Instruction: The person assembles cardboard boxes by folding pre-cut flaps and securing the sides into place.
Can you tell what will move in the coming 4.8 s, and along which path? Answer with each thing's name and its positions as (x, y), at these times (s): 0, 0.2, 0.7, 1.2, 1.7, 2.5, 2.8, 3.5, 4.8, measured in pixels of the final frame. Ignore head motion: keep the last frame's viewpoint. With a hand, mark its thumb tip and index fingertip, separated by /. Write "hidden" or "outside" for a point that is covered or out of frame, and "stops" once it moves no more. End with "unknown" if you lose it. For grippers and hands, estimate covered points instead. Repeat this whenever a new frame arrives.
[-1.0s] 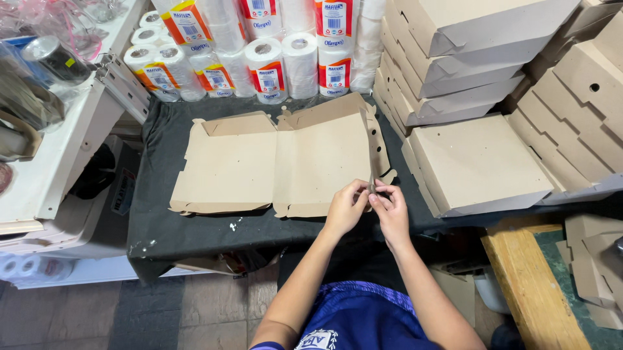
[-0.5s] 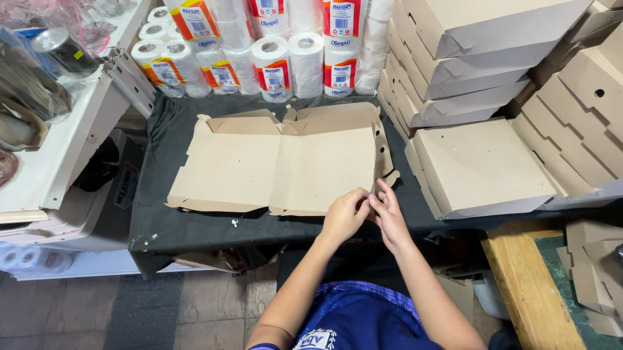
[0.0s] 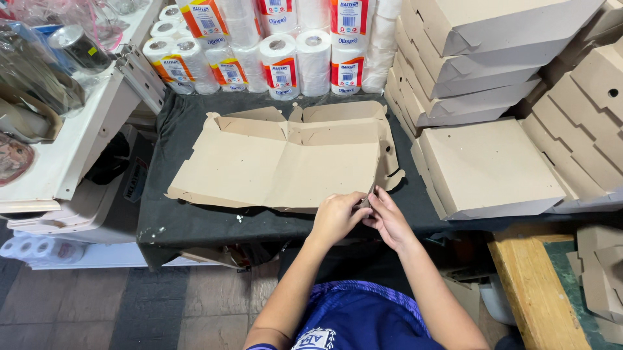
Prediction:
brown pre-cut cardboard box blank: (282, 165) (279, 166) (279, 169) (277, 170) (277, 172) (274, 176) (272, 175) (264, 173) (242, 183)
left hand: (368, 210)/(367, 197) (368, 210)/(367, 197) (370, 228)/(369, 216) (377, 230)/(369, 203) (362, 222)/(356, 193) (341, 220)/(328, 200) (338, 218)/(324, 196) (323, 223)/(301, 207) (284, 219)/(243, 204)
right hand: (369, 194)/(372, 185) (369, 193)/(374, 182) (373, 190)/(372, 185) (373, 190)/(369, 188) (372, 183)/(361, 182) (345, 198)/(339, 177) (344, 198)/(339, 175) (369, 146)/(367, 126) (314, 135)/(311, 136)

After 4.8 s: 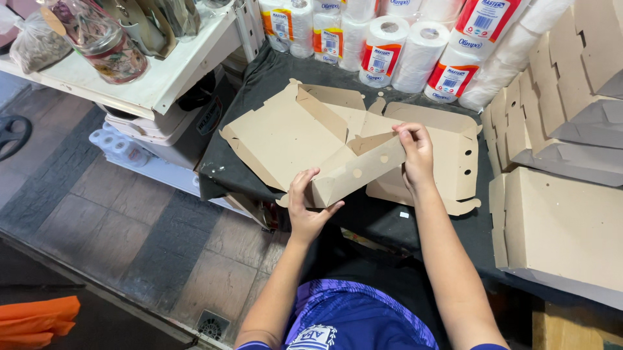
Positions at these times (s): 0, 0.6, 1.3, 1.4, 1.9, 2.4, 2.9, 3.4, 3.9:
brown pre-cut cardboard box blank: (316, 152) (334, 149) (355, 148) (355, 152) (361, 148) (366, 153) (358, 146) (366, 158) (362, 156)
left hand: (344, 201)/(312, 172) (338, 194)/(339, 162) (371, 190)/(398, 160) (377, 192)/(405, 163) (403, 193)/(421, 159) (381, 173)/(371, 138) (376, 189)/(385, 157) (386, 199)/(392, 169) (384, 198)/(390, 169)
right hand: (403, 129)/(399, 130) (446, 167)/(441, 173) (515, 204)/(497, 188) (494, 216)/(494, 190) (443, 217)/(456, 186) (453, 209)/(463, 175) (453, 210)/(459, 180) (454, 214)/(460, 185) (453, 193)/(448, 164)

